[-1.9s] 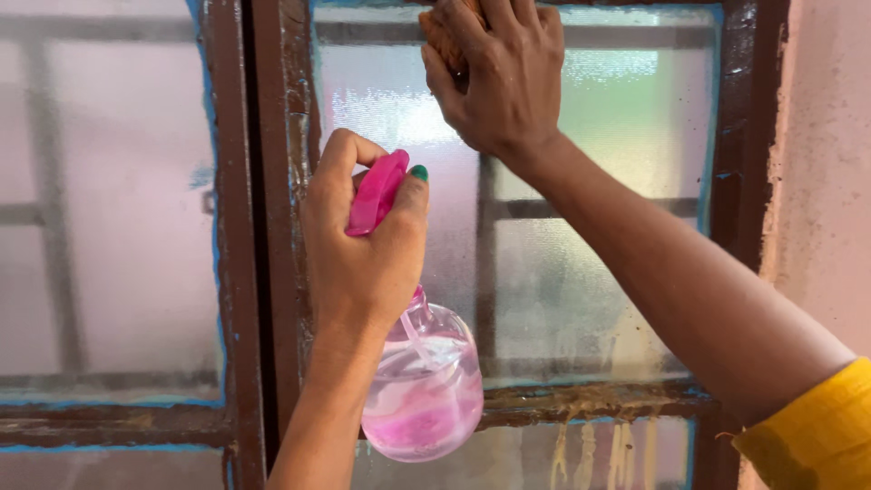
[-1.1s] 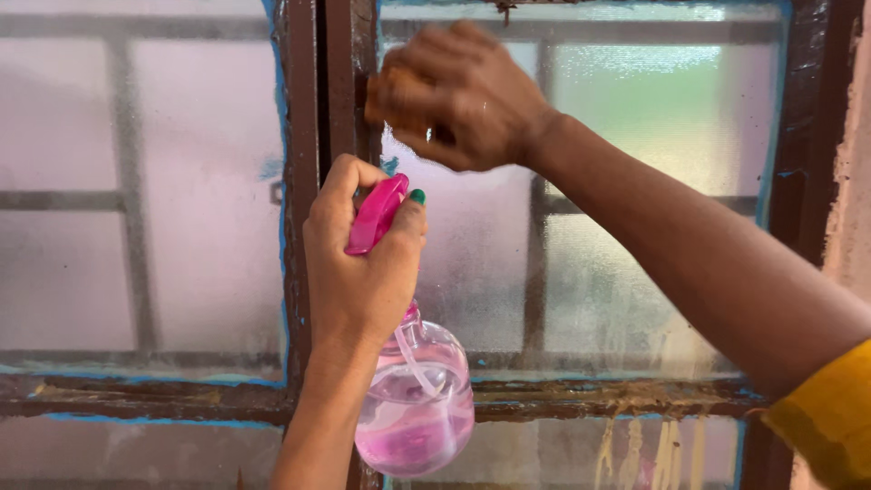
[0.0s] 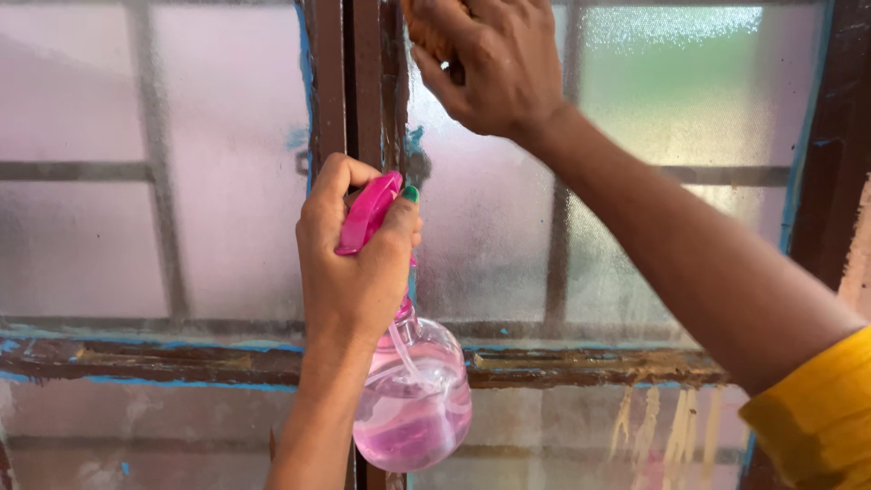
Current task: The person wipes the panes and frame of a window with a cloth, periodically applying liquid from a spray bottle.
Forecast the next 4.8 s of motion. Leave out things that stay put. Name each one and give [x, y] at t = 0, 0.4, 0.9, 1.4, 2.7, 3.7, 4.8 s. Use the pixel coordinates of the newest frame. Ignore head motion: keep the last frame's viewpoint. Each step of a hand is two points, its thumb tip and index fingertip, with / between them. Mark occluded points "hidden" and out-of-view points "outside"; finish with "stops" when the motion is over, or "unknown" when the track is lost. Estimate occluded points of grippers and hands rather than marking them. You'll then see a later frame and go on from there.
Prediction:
pink spray bottle: [401, 335] [436, 357] [470, 370] [525, 368] [679, 342] [739, 365] [629, 387]
orange cloth: [433, 27] [446, 89] [515, 87] [582, 85] [705, 114] [758, 160] [609, 169]
left hand: [402, 201]/[387, 205] [446, 214]/[428, 221] [482, 233]/[466, 239] [541, 232]/[524, 240] [699, 206]/[680, 215] [775, 231]/[751, 239] [635, 258]/[623, 261]
right hand: [416, 74]/[412, 36] [435, 144]/[420, 128] [494, 135]/[484, 123] [557, 120]/[560, 100] [675, 134]/[687, 100] [710, 187]/[736, 153] [591, 170]/[611, 151]

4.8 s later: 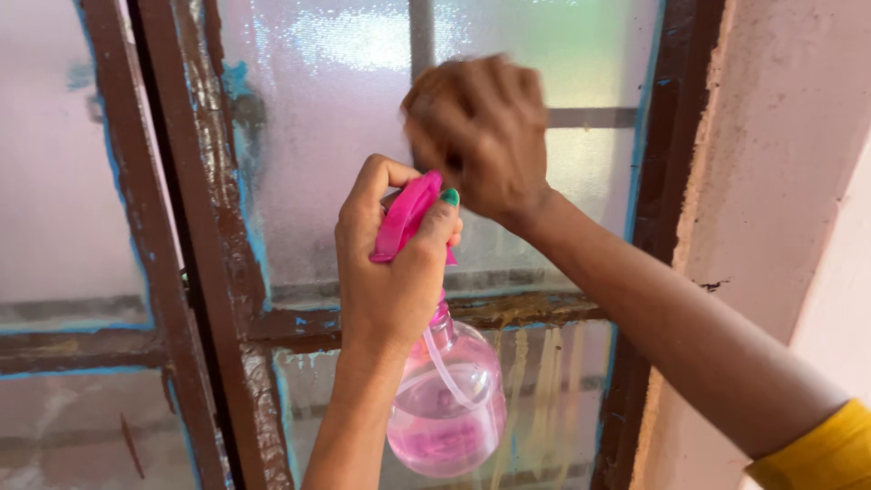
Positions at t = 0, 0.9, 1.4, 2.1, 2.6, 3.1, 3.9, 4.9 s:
pink spray bottle: [434, 335] [323, 379] [268, 424] [227, 487] outside [397, 487] [505, 469] outside
orange cloth: [438, 109] [321, 95] [281, 129] [289, 253] [333, 263] [448, 240] [575, 209] [578, 309]
left hand: [444, 202]/[430, 206] [335, 230]/[318, 231] [285, 269]/[268, 273] [254, 323]/[226, 326] [322, 357]/[304, 356] [433, 358]/[417, 351] [541, 345]/[525, 344] [561, 409]/[546, 401]
right hand: [420, 110]/[437, 88] [282, 120]/[293, 92] [260, 156]/[258, 124] [270, 325]/[250, 274] [340, 316]/[315, 286] [430, 291]/[426, 266] [535, 233]/[553, 202] [538, 310]/[565, 284]

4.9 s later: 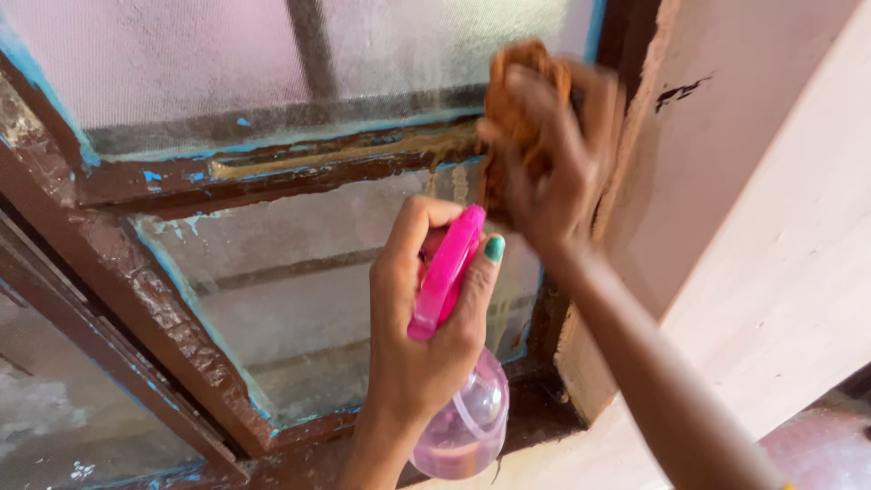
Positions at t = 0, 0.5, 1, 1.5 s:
pink spray bottle: [456, 354] [417, 381] [424, 456] [445, 458]
orange cloth: [524, 122] [442, 231] [475, 252] [512, 235]
left hand: [495, 244]/[477, 237] [433, 306]/[418, 297] [449, 377]/[434, 362] [469, 379]/[457, 365]
right hand: [474, 130]/[508, 86] [433, 237]/[430, 216] [477, 264]/[456, 241] [516, 250]/[512, 217]

